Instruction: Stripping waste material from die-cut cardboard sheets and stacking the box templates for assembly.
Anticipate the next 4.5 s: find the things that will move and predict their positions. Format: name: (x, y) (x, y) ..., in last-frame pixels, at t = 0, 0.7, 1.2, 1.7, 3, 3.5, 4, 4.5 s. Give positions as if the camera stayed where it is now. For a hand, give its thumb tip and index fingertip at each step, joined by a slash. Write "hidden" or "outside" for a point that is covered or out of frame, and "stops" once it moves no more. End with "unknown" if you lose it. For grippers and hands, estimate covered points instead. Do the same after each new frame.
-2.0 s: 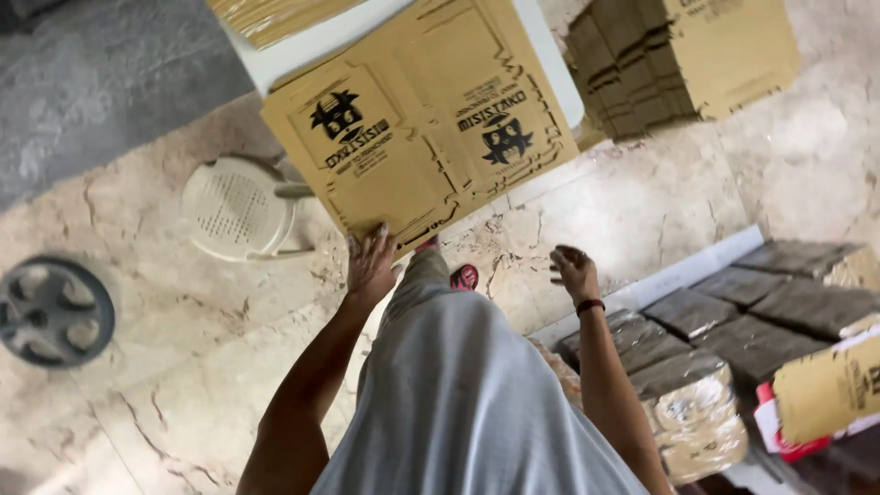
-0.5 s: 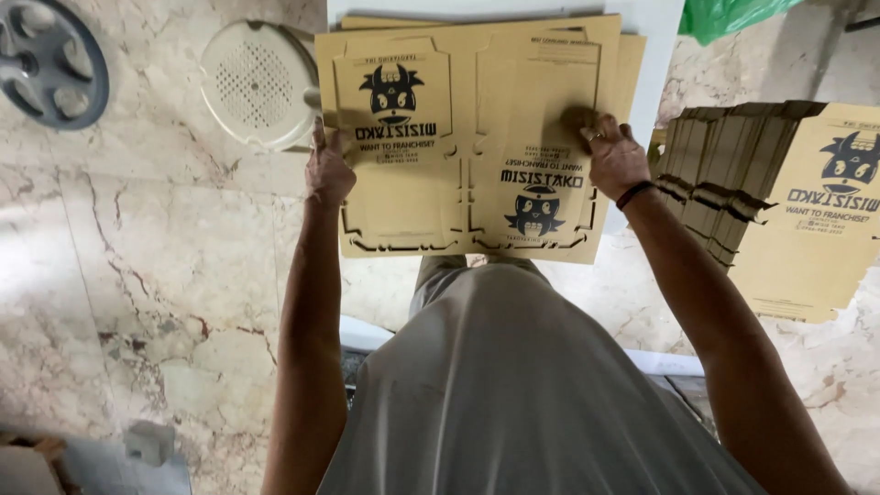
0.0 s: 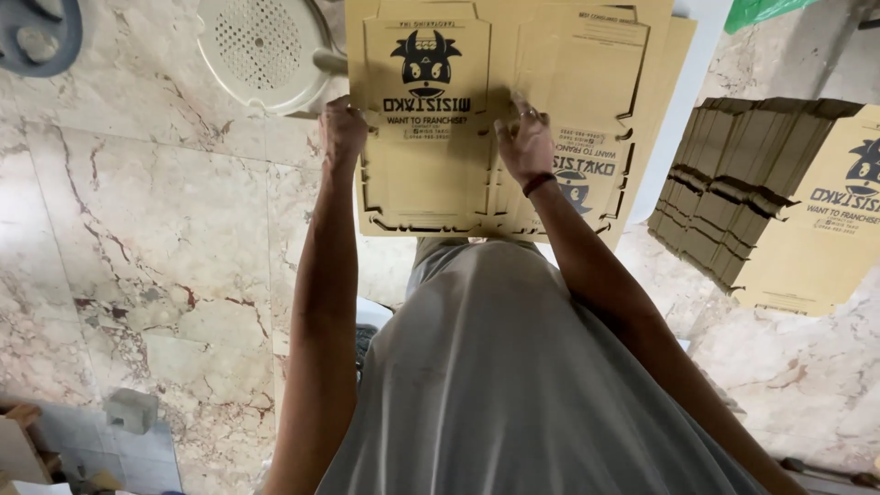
die-cut cardboard waste frame: (500, 117) (495, 135) (502, 139) (506, 142) (493, 119) (503, 124) stops
left hand: (367, 109)/(366, 97) (391, 193)/(385, 171) (474, 218)/(479, 197) (466, 243)/(465, 229) (473, 175)/(477, 169) (358, 146)/(381, 100) (362, 153)/(384, 121) (383, 159)/(355, 100)
right hand: (501, 127)/(514, 98) (511, 237)/(501, 251) (495, 234)/(480, 244) (500, 226)/(491, 222) (499, 122)/(499, 121) (512, 125)/(506, 123) (515, 133)/(507, 125) (503, 133)/(509, 127)

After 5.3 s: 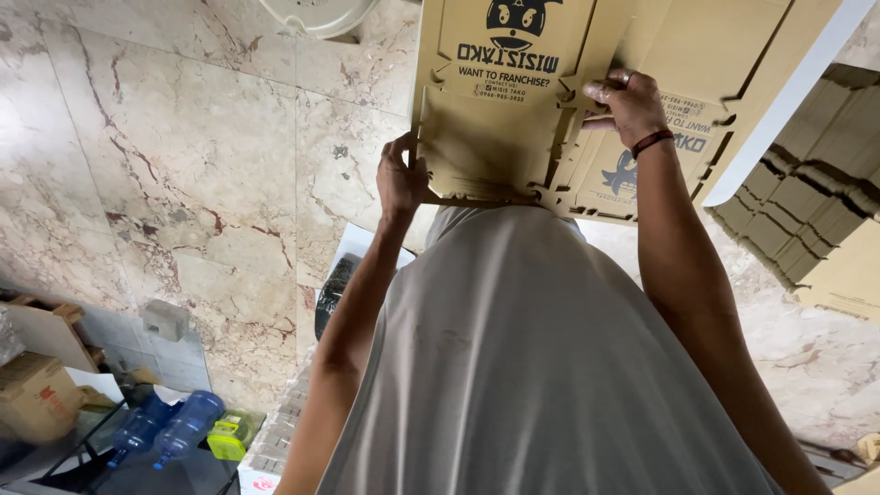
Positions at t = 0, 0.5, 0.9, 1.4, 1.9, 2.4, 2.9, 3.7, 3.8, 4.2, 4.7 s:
die-cut cardboard waste frame: (580, 80) (595, 71) (576, 87) (580, 96) (588, 94) (592, 95) (591, 96) (640, 81) (638, 86) (607, 98) (657, 113)
left hand: (421, 154)/(417, 134) (455, 105)/(426, 36) (435, 95)/(451, 60) (435, 92)/(457, 58) (434, 92)/(460, 58) (430, 93)/(457, 61) (434, 82)/(465, 64) (432, 40)/(470, 18) (441, 58)/(468, 44) (455, 79)/(469, 59) (474, 65)/(505, 48)
right hand: (586, 90)/(594, 80) (585, 88)/(592, 82) (584, 88)/(605, 77) (713, 157)/(764, 146) (720, 171)/(734, 156) (734, 123)/(745, 108) (728, 145)/(733, 112) (841, 118)/(848, 86) (825, 131)/(828, 97) (780, 133)/(777, 99) outside/(875, 109)

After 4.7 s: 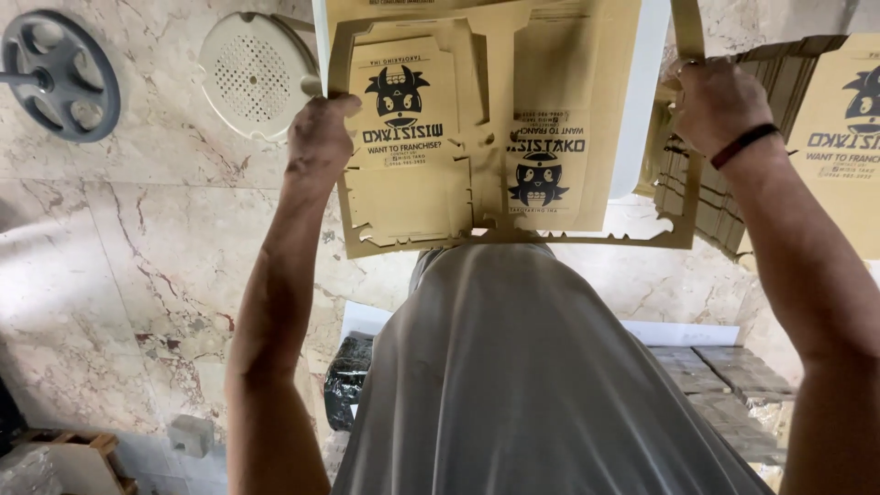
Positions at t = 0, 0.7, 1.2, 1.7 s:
die-cut cardboard waste frame: (498, 127) outside outside outside
left hand: (338, 125)/(361, 108) outside unknown
right hand: (698, 104)/(682, 80) outside unknown

